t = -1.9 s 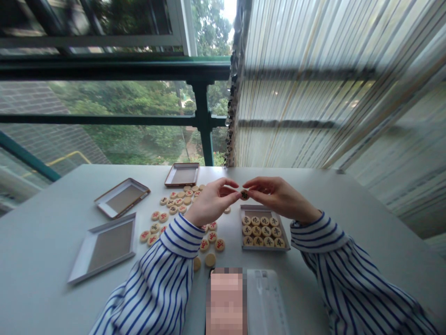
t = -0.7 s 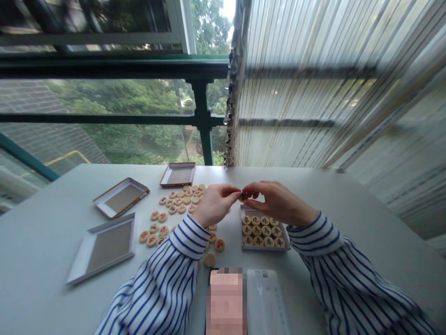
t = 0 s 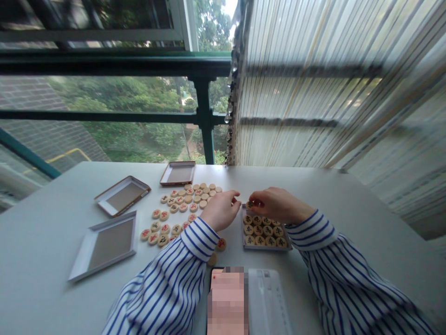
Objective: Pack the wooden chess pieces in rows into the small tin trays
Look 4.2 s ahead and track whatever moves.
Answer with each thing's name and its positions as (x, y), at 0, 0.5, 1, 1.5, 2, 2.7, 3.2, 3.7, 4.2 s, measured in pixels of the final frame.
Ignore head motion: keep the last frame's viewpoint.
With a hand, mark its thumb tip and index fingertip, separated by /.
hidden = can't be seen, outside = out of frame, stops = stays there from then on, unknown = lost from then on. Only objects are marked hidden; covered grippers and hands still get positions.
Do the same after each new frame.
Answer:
left hand: (241, 201)/(241, 196) (240, 208)/(243, 203) (241, 209)/(244, 205) stops

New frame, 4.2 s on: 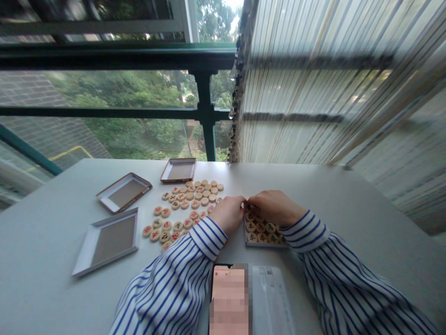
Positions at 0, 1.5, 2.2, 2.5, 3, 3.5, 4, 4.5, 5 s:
left hand: (243, 208)/(248, 204) (207, 173)/(206, 176) (190, 165)/(190, 167) (185, 163)/(185, 164) (188, 161)/(185, 162) (161, 191)/(159, 189) (147, 201)/(149, 195) (147, 203)/(152, 197) (156, 205)/(160, 196)
right hand: (254, 207)/(252, 208) (262, 186)/(261, 189) (246, 179)/(242, 178) (229, 179)/(224, 176) (246, 174)/(239, 169) (252, 171)/(244, 167) (235, 183)/(229, 180) (221, 194)/(217, 193) (179, 198)/(184, 198)

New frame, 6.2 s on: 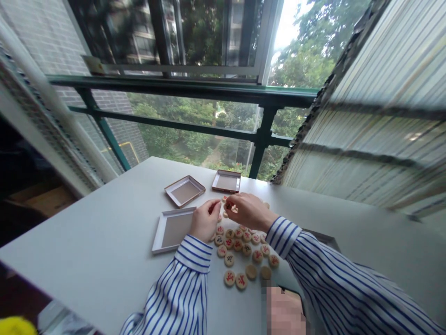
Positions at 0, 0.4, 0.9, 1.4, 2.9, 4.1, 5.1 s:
round wooden chess piece with black character: (228, 205) (246, 217) (275, 227) (299, 229) (311, 237) stops
left hand: (222, 204)/(222, 201) (246, 214)/(246, 211) (274, 224)/(272, 221) (303, 229)/(296, 225) (305, 243)/(306, 237) (300, 242)/(304, 238) (301, 243)/(304, 238)
right hand: (229, 210)/(229, 209) (247, 223)/(247, 218) (277, 235)/(273, 227) (302, 238)/(296, 227) (314, 239)/(312, 238) (314, 238)/(315, 241) (314, 240)/(313, 243)

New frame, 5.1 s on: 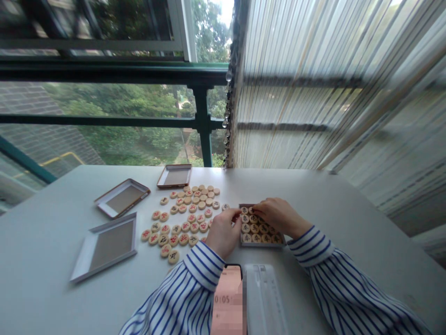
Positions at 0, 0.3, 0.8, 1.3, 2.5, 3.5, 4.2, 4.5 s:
round wooden chess piece with black character: (164, 200) (164, 200) (164, 200) (164, 200) (161, 199) (163, 191) (192, 198) (213, 201)
left hand: (241, 218)/(245, 213) (241, 218)/(245, 213) (240, 218)/(244, 213) (232, 214)/(235, 209) (165, 200)/(163, 193) (167, 193)/(168, 184) (198, 203)/(198, 195) (219, 205)/(219, 199)
right hand: (256, 212)/(257, 214) (257, 212)/(258, 215) (258, 211)/(258, 213) (263, 201)/(259, 199) (200, 205)/(206, 210) (200, 206)/(200, 209) (228, 211)/(223, 210) (244, 210)/(237, 206)

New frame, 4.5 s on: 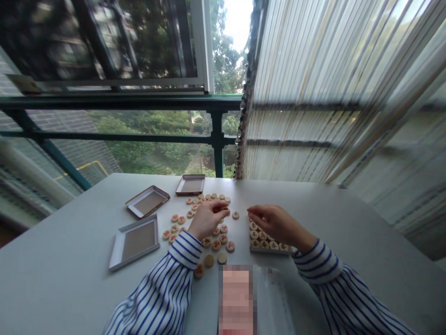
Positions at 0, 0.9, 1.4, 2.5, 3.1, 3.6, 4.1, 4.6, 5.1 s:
round wooden chess piece with black character: (226, 207) (256, 208) (259, 211) (270, 213) (269, 218) stops
left hand: (231, 211)/(230, 206) (256, 207)/(260, 205) (257, 210)/(258, 205) (248, 215)/(248, 213) (249, 217)/(249, 220) stops
right hand: (253, 216)/(246, 213) (265, 213)/(259, 207) (262, 216)/(257, 212) (272, 216)/(271, 215) (271, 219)/(272, 220) stops

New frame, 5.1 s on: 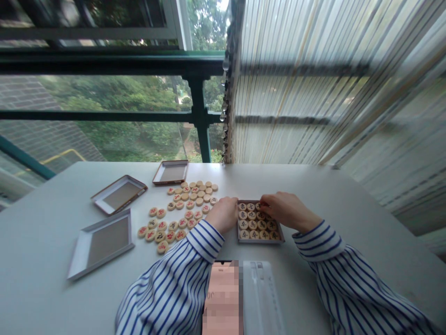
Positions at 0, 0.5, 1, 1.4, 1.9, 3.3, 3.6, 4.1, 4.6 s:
round wooden chess piece: (199, 201) (199, 201) (199, 201) (199, 201) hidden (198, 200) (198, 200) (196, 197) (188, 199)
left hand: (238, 205)/(238, 209) (237, 206)/(238, 208) (238, 205)/(238, 208) (238, 206)/(238, 207) (212, 185)/(212, 177) (163, 198)/(168, 192) (173, 199)/(178, 195) (184, 202)/(187, 195) (188, 205)/(188, 197)
right hand: (263, 207)/(265, 208) (264, 208)/(263, 209) (264, 208)/(263, 210) (265, 207)/(264, 209) (261, 201)/(259, 198) (197, 201)/(202, 203) (197, 202)/(202, 202) (196, 196)/(198, 201) (188, 198)/(187, 200)

